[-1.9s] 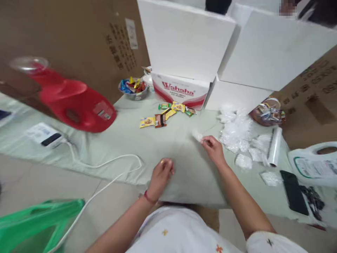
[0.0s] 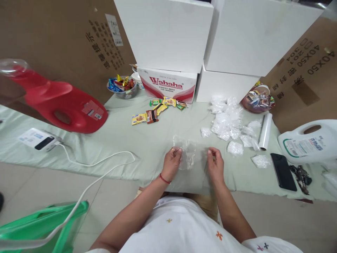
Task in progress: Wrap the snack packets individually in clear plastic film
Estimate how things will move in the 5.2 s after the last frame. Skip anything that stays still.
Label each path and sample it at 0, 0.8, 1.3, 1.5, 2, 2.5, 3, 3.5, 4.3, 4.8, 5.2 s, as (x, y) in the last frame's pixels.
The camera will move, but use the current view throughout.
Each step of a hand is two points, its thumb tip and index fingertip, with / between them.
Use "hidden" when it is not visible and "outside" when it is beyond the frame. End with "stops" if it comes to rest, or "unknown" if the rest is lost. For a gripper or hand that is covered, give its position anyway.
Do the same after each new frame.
clear plastic film sheet: (189, 154) (185, 154) (192, 155) (194, 154) (190, 153) (191, 157) (185, 153) (181, 167) (183, 152) (188, 147) (182, 148)
left hand: (183, 148)/(181, 155) (159, 142)/(170, 149) (158, 145)/(171, 150) (162, 144)/(174, 150) (176, 152)/(173, 156) (185, 164)/(183, 169) (167, 138)/(166, 145) (145, 168)/(141, 163) (154, 143)/(152, 141) (170, 144)/(173, 138) (167, 144)/(171, 137)
right hand: (207, 151)/(207, 149) (205, 160)/(204, 158) (182, 157)/(182, 160) (188, 156)/(189, 159) (191, 160)/(191, 163) (186, 151)/(185, 152) (204, 146)/(203, 147) (218, 167)/(220, 158) (205, 145)/(204, 149) (213, 137)/(211, 135) (164, 190)/(161, 194)

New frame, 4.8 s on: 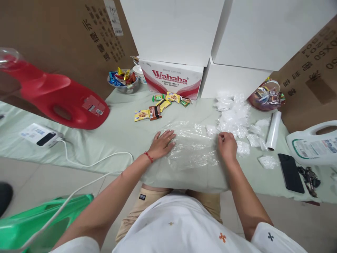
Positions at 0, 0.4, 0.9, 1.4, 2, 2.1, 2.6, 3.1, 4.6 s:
clear plastic film sheet: (193, 145) (187, 147) (180, 151) (180, 151) (180, 151) (180, 151) (180, 151) (180, 151) (184, 144)
brown and green snack packet: (185, 101) (185, 101) (183, 100) (181, 102) (188, 130) (187, 138) (186, 144) (186, 144) hidden
green snack packet: (159, 97) (159, 97) (159, 97) (159, 97) (159, 97) (159, 97) (159, 97) (151, 95) (186, 142)
left hand: (174, 142)/(177, 135) (171, 142)/(175, 135) (172, 146)/(175, 135) (172, 146)/(175, 136) (172, 146)/(174, 134) (171, 146)/(173, 134) (164, 143)/(169, 135) (164, 144)/(169, 135) (159, 167)/(162, 169)
right hand: (218, 136)/(217, 134) (169, 190)/(166, 194) (182, 103)/(183, 98) (176, 104)/(185, 98) (187, 136)/(183, 127) (187, 146)/(182, 136) (176, 114)/(176, 113) (150, 98)/(153, 93) (211, 153)/(208, 154)

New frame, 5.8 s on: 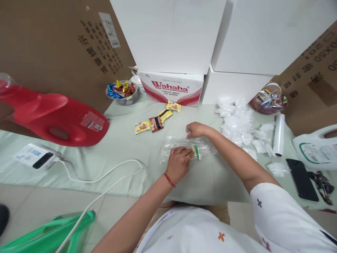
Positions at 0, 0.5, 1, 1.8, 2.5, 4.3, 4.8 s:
clear plastic film sheet: (189, 148) (182, 152) (185, 153) (193, 151) (198, 153) (275, 98) (275, 96)
green snack packet: (192, 151) (190, 153) (188, 154) (193, 151) (200, 154) (276, 97) (276, 95)
left hand: (188, 157)/(196, 154) (183, 162)/(191, 162) (174, 156)/(169, 153) (188, 152)/(185, 145) (197, 156)/(200, 152) unknown
right hand: (187, 137)/(187, 133) (192, 158)/(187, 160) (192, 165)/(187, 165) (201, 154)/(202, 145) (206, 157)/(199, 157) (271, 103)/(274, 100) (270, 103)/(274, 97)

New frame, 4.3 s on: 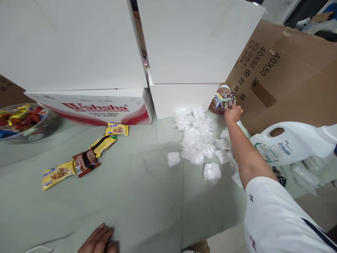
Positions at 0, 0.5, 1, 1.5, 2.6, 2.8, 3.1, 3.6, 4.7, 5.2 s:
clear plastic film sheet: (173, 159) (173, 159) (171, 161) (168, 197) (173, 235) (169, 233) (160, 218) (162, 211) (174, 203) (158, 206)
right hand: (227, 109)/(229, 105) (223, 111)/(226, 105) (172, 167)/(172, 168) (183, 195)/(185, 192) (187, 230)/(191, 229) (193, 220)/(185, 214) (175, 218)/(178, 209) (182, 215)/(184, 210) (203, 190)/(201, 182) (167, 211)/(170, 209)

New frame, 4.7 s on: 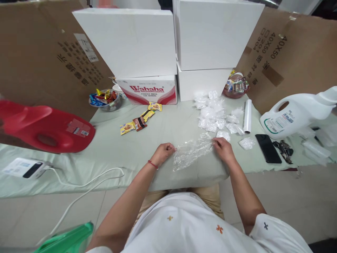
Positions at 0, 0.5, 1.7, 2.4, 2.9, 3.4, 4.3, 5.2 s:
clear plastic film sheet: (193, 151) (184, 145) (187, 155) (176, 154) (179, 151) (174, 147) (177, 150) (163, 153)
yellow snack packet with dark stripe: (148, 115) (148, 115) (148, 115) (148, 115) (148, 115) (148, 115) (148, 115) (139, 115)
left hand: (178, 149)/(174, 151) (171, 148)/(169, 151) (181, 149)/(180, 153) (150, 149)/(147, 148) (171, 161)/(177, 160) (165, 144)/(166, 137) (163, 144)/(165, 136) (161, 144)/(164, 136)
right hand: (214, 142)/(212, 140) (190, 144)/(191, 148) (191, 152)/(191, 144) (198, 141)/(198, 143) (188, 129)/(188, 132) (188, 137)/(185, 135) (173, 199)/(169, 199) (142, 115)/(140, 111)

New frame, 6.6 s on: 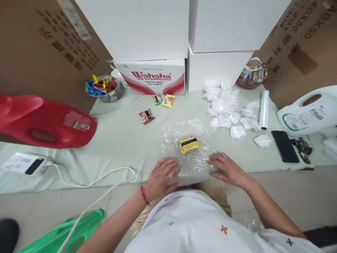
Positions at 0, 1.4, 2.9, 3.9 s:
clear plastic film sheet: (189, 148) (186, 139) (183, 146) (192, 140)
left hand: (178, 180)/(180, 170) (189, 147)/(195, 143) (144, 152)/(147, 152) (185, 141)/(189, 140)
right hand: (213, 171)/(209, 165) (186, 123)/(187, 116) (193, 148)/(182, 151) (201, 142)/(194, 141)

